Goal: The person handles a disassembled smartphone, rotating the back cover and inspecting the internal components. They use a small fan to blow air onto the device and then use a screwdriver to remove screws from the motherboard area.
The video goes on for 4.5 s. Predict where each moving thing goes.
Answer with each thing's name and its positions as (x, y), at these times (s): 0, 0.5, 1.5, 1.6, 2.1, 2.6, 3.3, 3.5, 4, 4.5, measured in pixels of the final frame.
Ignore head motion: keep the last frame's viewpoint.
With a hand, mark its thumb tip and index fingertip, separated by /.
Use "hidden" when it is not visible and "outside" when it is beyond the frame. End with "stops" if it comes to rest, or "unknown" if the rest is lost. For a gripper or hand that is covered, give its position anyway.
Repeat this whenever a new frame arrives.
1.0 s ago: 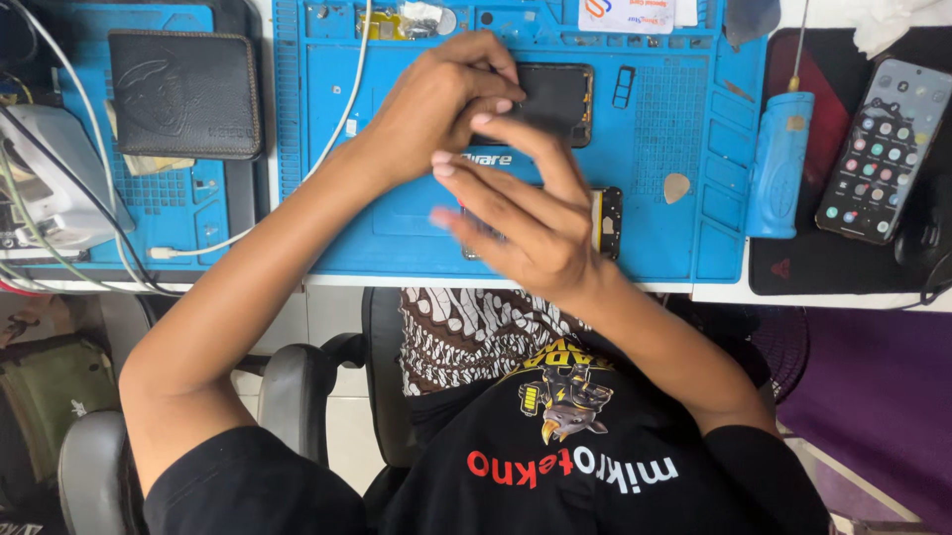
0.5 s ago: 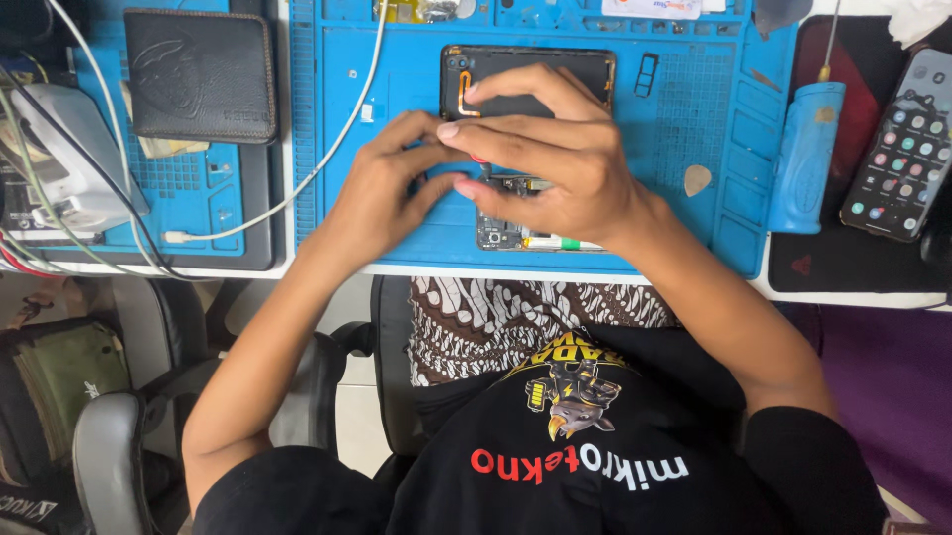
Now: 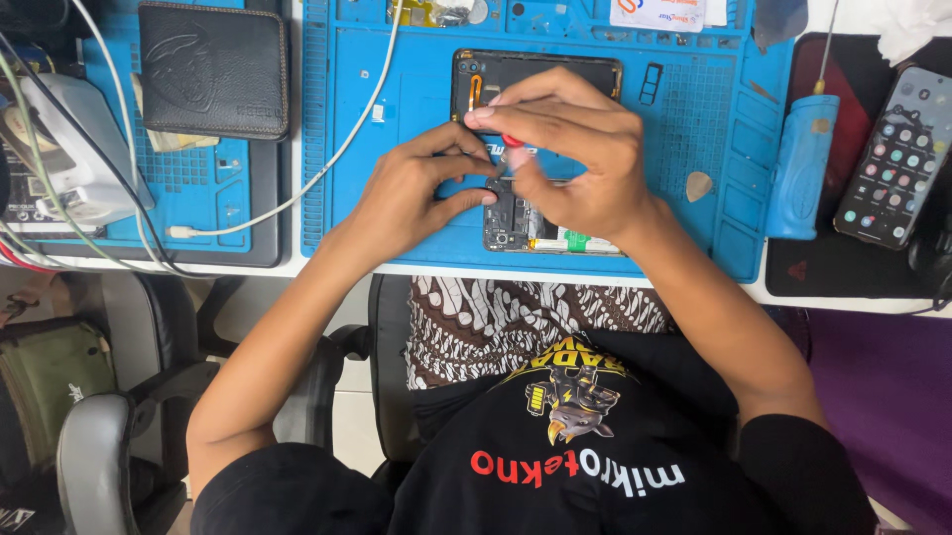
silver screwdriver with red cap: (507, 156) (512, 150) (519, 136) (524, 131) (646, 70) (733, 86) (676, 124) stops
black motherboard cover plate: (506, 217) (506, 217) (506, 217) (506, 217) (506, 217) (506, 217) (506, 217) (512, 220) (510, 220) (442, 162)
left hand: (492, 205)/(491, 172) (493, 208)/(494, 173) (492, 206)/(493, 174) (492, 207)/(493, 175) (499, 142)/(507, 131) (536, 188)/(548, 143) (511, 258)/(537, 165) (505, 261)/(537, 168) (495, 206)/(515, 145) (419, 176)/(431, 157)
right hand: (508, 145)/(482, 114) (514, 140)/(491, 98) (505, 150)/(499, 81) (510, 141)/(511, 67) (622, 72)/outside (687, 102)/(721, 14) (594, 196)/(600, 154) (546, 257)/(548, 193) (550, 210)/(554, 197) (674, 131)/(676, 146)

